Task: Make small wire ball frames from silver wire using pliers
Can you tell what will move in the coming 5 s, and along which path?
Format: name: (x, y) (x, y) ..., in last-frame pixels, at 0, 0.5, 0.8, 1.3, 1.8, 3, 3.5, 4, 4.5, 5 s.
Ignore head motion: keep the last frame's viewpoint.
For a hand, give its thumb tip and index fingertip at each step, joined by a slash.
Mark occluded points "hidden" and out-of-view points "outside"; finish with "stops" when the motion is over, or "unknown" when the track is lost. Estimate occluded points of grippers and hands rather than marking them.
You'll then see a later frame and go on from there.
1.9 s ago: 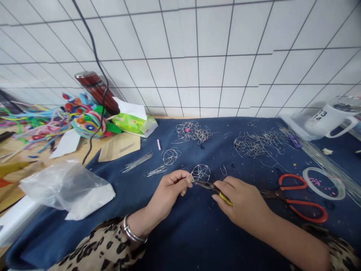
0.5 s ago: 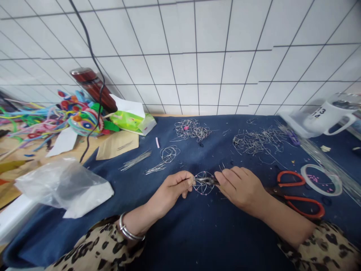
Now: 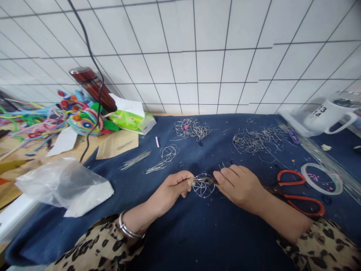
silver wire ball frame with pink beads: (203, 185) (203, 187) (203, 187) (203, 186) (204, 188) (205, 195) (200, 173) (195, 165) stops
left hand: (194, 180)/(194, 188) (194, 181)/(193, 190) (195, 181)/(194, 189) (194, 181)/(194, 188) (195, 182)/(194, 189) (197, 188)/(195, 193) (191, 175)/(192, 180) (188, 176)/(189, 180) stops
right hand: (221, 183)/(215, 174) (219, 185)/(215, 176) (219, 185)/(216, 177) (220, 183)/(216, 177) (220, 184)/(217, 179) (224, 184)/(219, 181) (221, 181)/(221, 172) (217, 189)/(217, 181) stops

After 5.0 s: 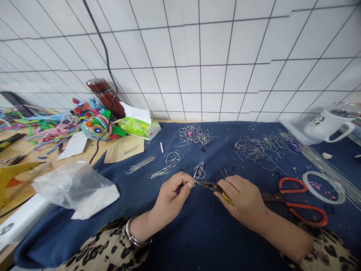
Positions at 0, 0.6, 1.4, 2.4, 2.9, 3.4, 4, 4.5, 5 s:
silver wire ball frame with pink beads: (199, 172) (198, 172) (193, 175) (196, 176) (196, 176) (195, 180) (191, 191) (189, 190) (191, 196)
left hand: (192, 183)/(194, 187) (192, 183)/(193, 186) (190, 176)/(191, 180) (192, 179)/(192, 175) (190, 176)/(187, 174) (190, 180)/(194, 176) (189, 177)/(191, 182) (189, 176)/(192, 180) (193, 179)/(195, 184)
right hand: (219, 193)/(219, 186) (217, 193)/(218, 187) (217, 194)/(216, 187) (218, 193)/(217, 186) (218, 193)/(218, 187) (218, 195)/(216, 190) (217, 201)/(216, 199) (219, 198)/(217, 193) (218, 200)/(216, 197)

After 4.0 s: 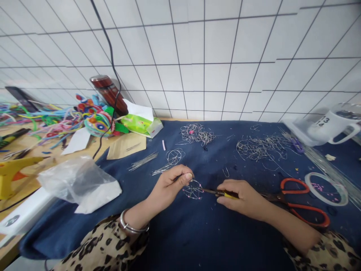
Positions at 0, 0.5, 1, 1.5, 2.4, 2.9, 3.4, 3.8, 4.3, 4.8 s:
yellow-handled pliers: (221, 193) (220, 189) (218, 192) (218, 192) (218, 194) (218, 194) (218, 193) (218, 193) (219, 194) (222, 184)
right hand: (219, 199)/(217, 198) (221, 197)/(219, 192) (219, 198)/(218, 195) (218, 198)/(217, 196) (218, 198)/(216, 196) (218, 200)/(216, 196) (218, 199)/(216, 195) (219, 200)/(216, 195) (219, 200)/(217, 197) (221, 190)/(218, 189)

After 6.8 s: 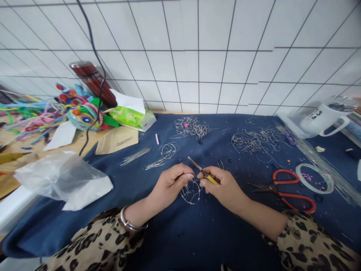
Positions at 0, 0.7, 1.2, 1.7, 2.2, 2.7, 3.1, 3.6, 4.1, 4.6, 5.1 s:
silver wire ball frame with pink beads: (191, 190) (191, 192) (191, 194) (189, 192) (191, 189) (194, 187) (193, 190) (194, 191) (194, 189) (194, 193) (197, 196)
left hand: (191, 175)/(193, 178) (194, 178)/(195, 180) (194, 179)/(196, 182) (192, 177)/(195, 178) (193, 177)/(194, 181) (194, 178)/(197, 181) (192, 178)/(195, 180) (192, 183)/(197, 180) (189, 175)/(192, 179) (192, 175)/(195, 181) (197, 178)/(200, 182)
right hand: (202, 182)/(198, 177) (201, 182)/(198, 177) (200, 182)/(198, 177) (197, 190)/(197, 179) (199, 189)/(200, 176) (201, 190)/(200, 175) (201, 190)/(200, 181) (200, 190)/(200, 183) (202, 186)/(202, 180) (199, 188)/(200, 180) (196, 189)/(199, 179)

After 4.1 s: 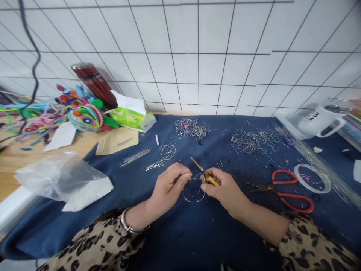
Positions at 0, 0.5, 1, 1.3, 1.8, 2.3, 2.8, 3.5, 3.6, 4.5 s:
yellow-handled pliers: (206, 175) (204, 175) (204, 174) (205, 175) (206, 174) (206, 175) (206, 175) (206, 174) (206, 174) (215, 186)
silver wire ball frame with pink beads: (194, 189) (194, 193) (197, 196) (199, 197) (200, 194) (200, 194) (199, 190) (198, 191) (198, 191) (189, 182)
left hand: (189, 175)/(192, 179) (193, 175)/(196, 181) (197, 178)/(200, 182) (198, 179)/(201, 183) (193, 178)/(194, 182) (193, 179)/(195, 182) (191, 181)/(195, 183) (192, 176)/(192, 183) (192, 176)/(192, 183) (188, 172)/(187, 181)
right hand: (202, 186)/(202, 180) (199, 188)/(200, 180) (196, 189)/(200, 179) (197, 189)/(200, 180) (200, 187)/(201, 178) (200, 186)/(201, 178) (199, 186)/(201, 178) (199, 186)/(201, 178) (199, 186)/(201, 179) (213, 195)/(213, 183)

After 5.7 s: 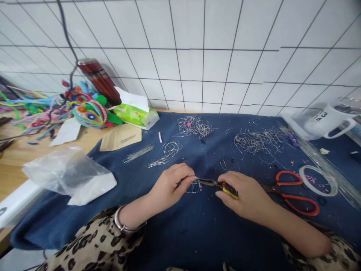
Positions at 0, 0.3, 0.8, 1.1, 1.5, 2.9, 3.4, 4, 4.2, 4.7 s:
yellow-handled pliers: (219, 185) (219, 188) (219, 189) (219, 189) (219, 189) (218, 191) (218, 191) (218, 194) (218, 195) (217, 197)
silver wire ball frame with pink beads: (193, 185) (194, 185) (195, 187) (195, 187) (196, 186) (196, 187) (196, 187) (197, 191) stops
left hand: (194, 177)/(195, 181) (195, 178)/(195, 182) (195, 179)/(195, 184) (194, 180)/(195, 187) (194, 180)/(194, 186) (195, 183)/(197, 187) (195, 183)/(198, 188) (194, 187)/(197, 192) (194, 187)/(196, 193) (193, 190)/(195, 196)
right hand: (220, 193)/(218, 185) (219, 196)/(217, 188) (219, 196)/(217, 189) (219, 195)/(216, 190) (220, 197)/(218, 190) (220, 197)/(218, 194) (220, 198)/(220, 195) (220, 201)/(219, 198) (220, 202)/(219, 199) (218, 205)/(219, 205)

